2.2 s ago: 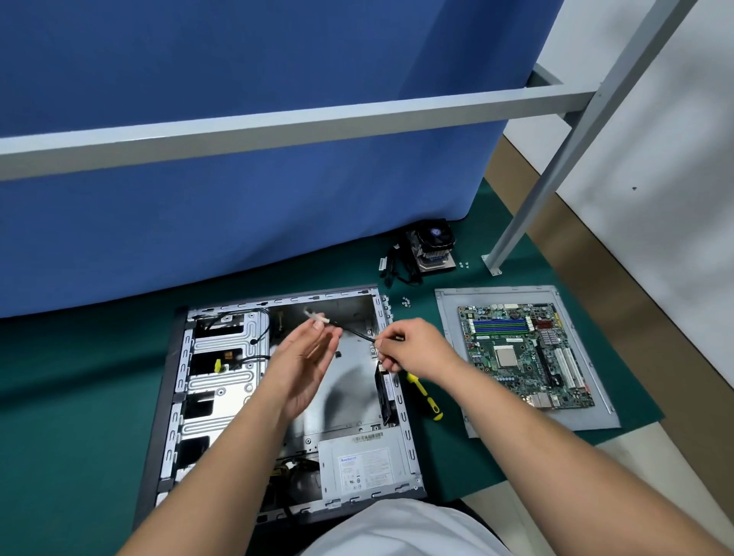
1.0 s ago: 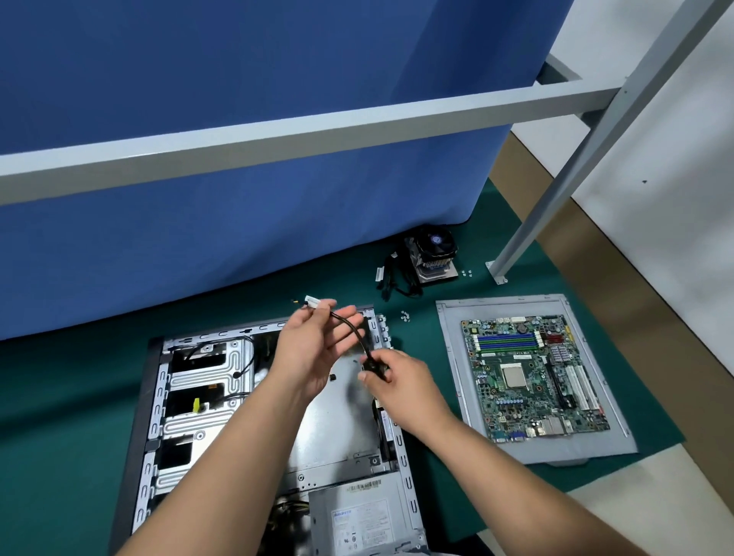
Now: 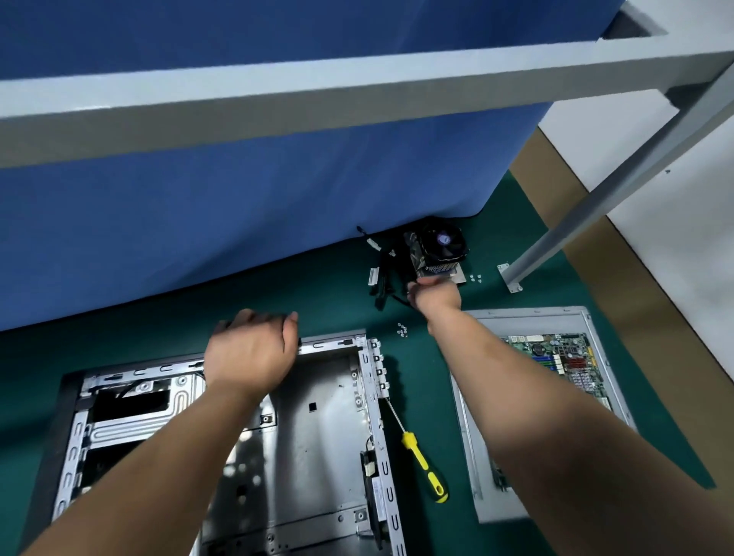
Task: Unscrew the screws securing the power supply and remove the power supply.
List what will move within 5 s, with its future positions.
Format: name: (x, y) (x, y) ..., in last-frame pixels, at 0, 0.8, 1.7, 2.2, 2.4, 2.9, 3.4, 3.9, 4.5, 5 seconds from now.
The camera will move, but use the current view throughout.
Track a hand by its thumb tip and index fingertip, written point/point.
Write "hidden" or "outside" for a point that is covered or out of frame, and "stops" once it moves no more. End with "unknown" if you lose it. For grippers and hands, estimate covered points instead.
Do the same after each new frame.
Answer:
yellow and green screwdriver: (412, 444) (410, 441) (460, 366) (459, 357) (466, 374) stops
open computer case: (229, 481) (229, 481) (229, 481) (229, 481) (229, 481) (242, 480) (238, 479) (265, 447) (269, 447) (273, 474)
left hand: (289, 319)/(276, 342) (289, 319)/(277, 345) (289, 322)/(276, 349) (299, 320)/(290, 340) (277, 351)/(276, 329) (210, 522)/(219, 452) (212, 506)/(243, 444) (228, 420)/(275, 359) (168, 483)/(198, 412) (143, 484)/(201, 420)
right hand: (411, 288)/(412, 282) (412, 456)/(411, 430) (473, 385)/(474, 361) (441, 382)/(451, 364) (383, 393)/(392, 362) (352, 491)/(356, 453) (367, 501)/(369, 466) (343, 538)/(378, 519) (393, 388)/(397, 364) (429, 455)/(410, 422)

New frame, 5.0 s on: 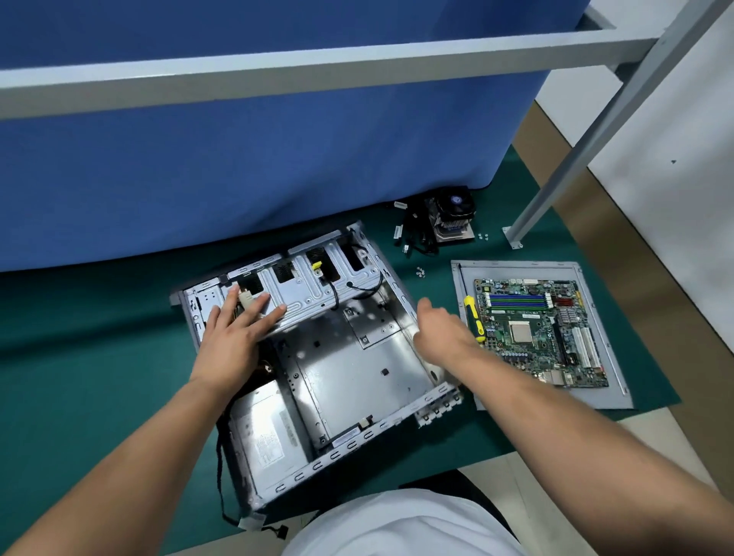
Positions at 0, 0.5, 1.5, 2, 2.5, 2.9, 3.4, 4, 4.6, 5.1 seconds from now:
yellow and green screwdriver: (470, 304) (470, 304) (470, 304) (470, 304) (470, 304) (470, 304) (469, 303) (466, 298) (366, 437) (333, 513)
open computer case: (321, 355) (324, 356) (319, 356) (319, 358) (331, 343) (339, 326) (339, 319) stops
left hand: (238, 340)/(276, 302) (268, 345)/(259, 295) (221, 333)/(204, 314) (231, 360)/(210, 327) (245, 344)/(228, 315) (256, 330)/(233, 301) (295, 328)/(280, 301) (295, 328)/(280, 301) (291, 383)/(300, 369) (295, 454)/(305, 448)
right hand: (436, 333)/(423, 315) (433, 362)/(428, 342) (413, 337)/(419, 335) (413, 337)/(418, 311) (433, 325)/(427, 303) (417, 300)/(426, 288) (466, 319)/(477, 309) (466, 307)/(470, 314) (369, 452)/(355, 457) (335, 524)/(321, 528)

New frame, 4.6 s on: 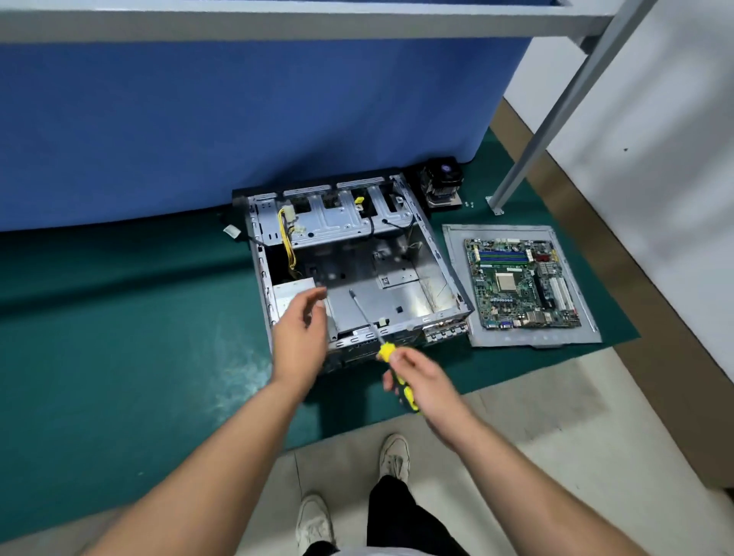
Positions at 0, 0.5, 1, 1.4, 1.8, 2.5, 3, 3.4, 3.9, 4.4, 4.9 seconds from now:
yellow and green screwdriver: (387, 350) (357, 423) (355, 426) (357, 422) (354, 422) (354, 428) (350, 428) (357, 426) (357, 426) (358, 426) (351, 428)
left hand: (320, 303)/(326, 291) (323, 368)/(332, 363) (335, 367)/(337, 363) (336, 363)/(337, 361) (333, 365)/(339, 362) (348, 384)/(343, 384) (354, 383)/(342, 387) (353, 380)/(347, 384) (335, 368)/(341, 366) (337, 361)/(340, 362) (336, 359)/(338, 362)
right hand: (392, 356)/(380, 362) (363, 424)/(349, 431) (359, 434)/(345, 432) (360, 430)/(348, 428) (349, 434)/(353, 434) (351, 431)/(338, 449) (335, 438)/(345, 443) (342, 437)/(351, 445) (348, 436)/(350, 450) (348, 440)/(357, 442) (348, 435)/(345, 448)

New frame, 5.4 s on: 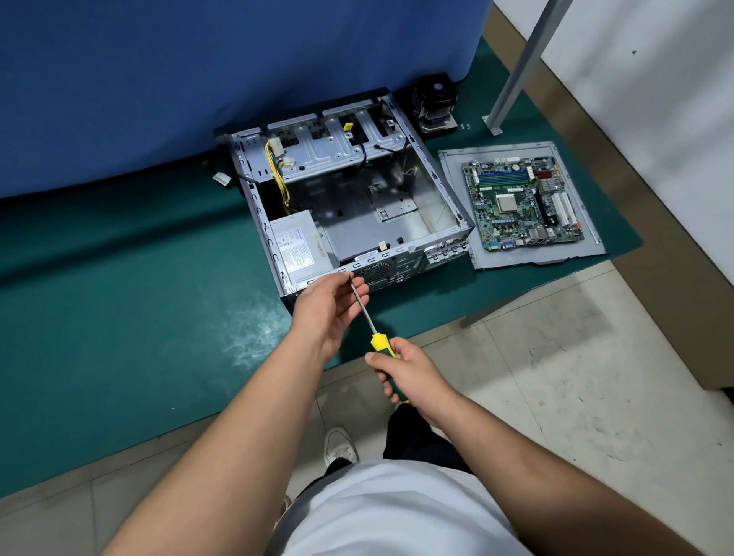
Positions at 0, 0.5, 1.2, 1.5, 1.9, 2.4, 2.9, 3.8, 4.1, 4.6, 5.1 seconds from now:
yellow and green screwdriver: (381, 342) (422, 221) (498, 131) (486, 125) (478, 124) (474, 120) (472, 116) (362, 337) (347, 363) (328, 355) (322, 357)
small silver screw: (350, 276) (389, 236) hidden hidden hidden hidden hidden hidden hidden hidden hidden
left hand: (348, 278)/(353, 277) (386, 235)/(384, 230) (359, 126)/(358, 107) (357, 125)/(354, 106) (356, 125)/(354, 108) (356, 127)/(353, 111) (359, 125)/(356, 113) (338, 281)/(350, 277) (322, 311)/(334, 305) (302, 307)/(309, 304) (301, 307)/(309, 306)
right hand: (366, 357)/(375, 360) (393, 229)/(397, 232) (480, 151)/(480, 150) (475, 138)/(477, 141) (473, 131)/(476, 133) (469, 128)/(473, 131) (463, 123)/(461, 130) (362, 339)/(349, 340) (341, 361)/(336, 367) (328, 357)/(318, 359) (318, 358)/(314, 362)

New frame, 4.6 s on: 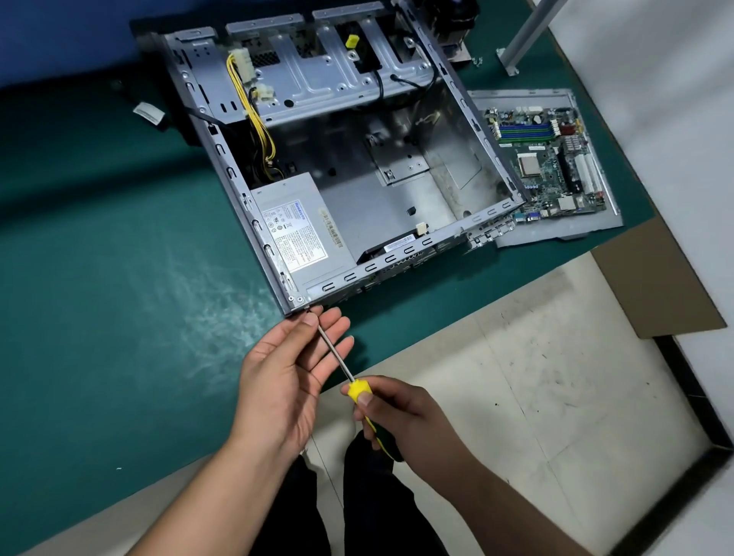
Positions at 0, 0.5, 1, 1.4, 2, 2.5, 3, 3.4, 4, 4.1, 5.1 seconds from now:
yellow and green screwdriver: (359, 390) (352, 395) (355, 396) (354, 399) (352, 402) (356, 401) (358, 401) (358, 402) (350, 405) (348, 406) (453, 308)
small silver screw: hidden hidden (309, 311) (309, 310) (310, 312) (308, 310) (309, 312) (311, 312) (311, 309) (311, 309) (385, 244)
left hand: (314, 322)/(322, 315) (313, 323)/(322, 317) (339, 335)/(322, 336) (336, 332)/(321, 339) (336, 338)/(326, 340) (333, 327)/(327, 330) (328, 323)/(327, 327) (310, 317)/(316, 314) (314, 316)/(320, 314) (315, 317)/(320, 314) (383, 246)/(381, 244)
right hand: (362, 394)/(343, 393) (350, 401)/(340, 400) (346, 406)/(364, 402) (342, 405)/(349, 405) (339, 410)/(353, 408) (351, 414)/(349, 420) (358, 402)/(348, 416) (344, 418)/(355, 423) (354, 410)/(339, 422) (355, 414)/(344, 433) (420, 295)/(424, 318)

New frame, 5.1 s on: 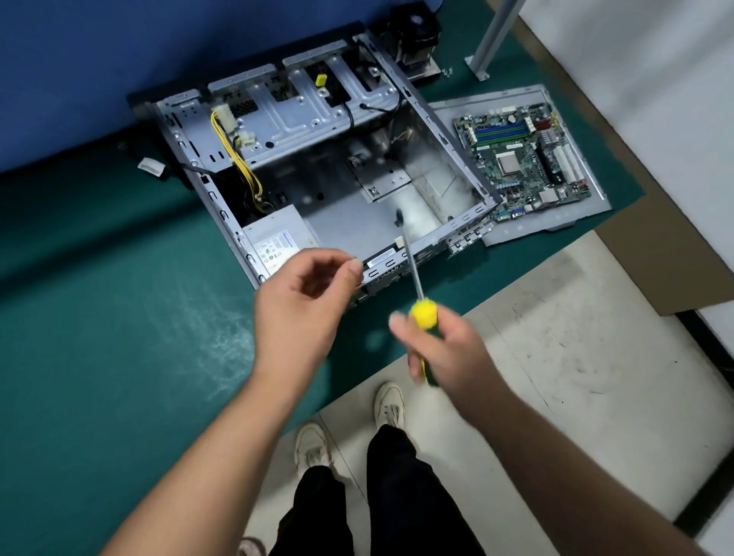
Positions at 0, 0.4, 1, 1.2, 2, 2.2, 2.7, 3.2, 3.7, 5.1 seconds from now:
yellow and green screwdriver: (424, 314) (446, 151) (498, 52) (475, 53) (475, 47) (471, 69) (438, 152) (439, 154) hidden hidden
grey power supply with cables: (281, 240) (281, 240) (281, 240) (281, 240) (281, 240) (281, 240) (281, 240) (281, 240) (288, 265) (295, 255)
small silver screw: (360, 264) (409, 180) hidden hidden hidden hidden hidden hidden hidden hidden
left hand: (358, 266)/(356, 264) (412, 182)/(405, 179) (387, 45)/(375, 24) (386, 46)/(376, 23) (384, 49)/(374, 26) (385, 48)/(375, 24) (385, 49)/(373, 28) (370, 46)/(368, 34) (319, 284)/(306, 234) (244, 204)/(225, 168)
right hand: (395, 305)/(403, 325) (412, 174)/(420, 176) (478, 76)/(476, 75) (461, 72)/(463, 76) (460, 60)/(464, 70) (458, 84)/(461, 93) (434, 159)/(443, 157) (451, 141)/(458, 137) (345, 308)/(342, 258) (339, 282)/(330, 248)

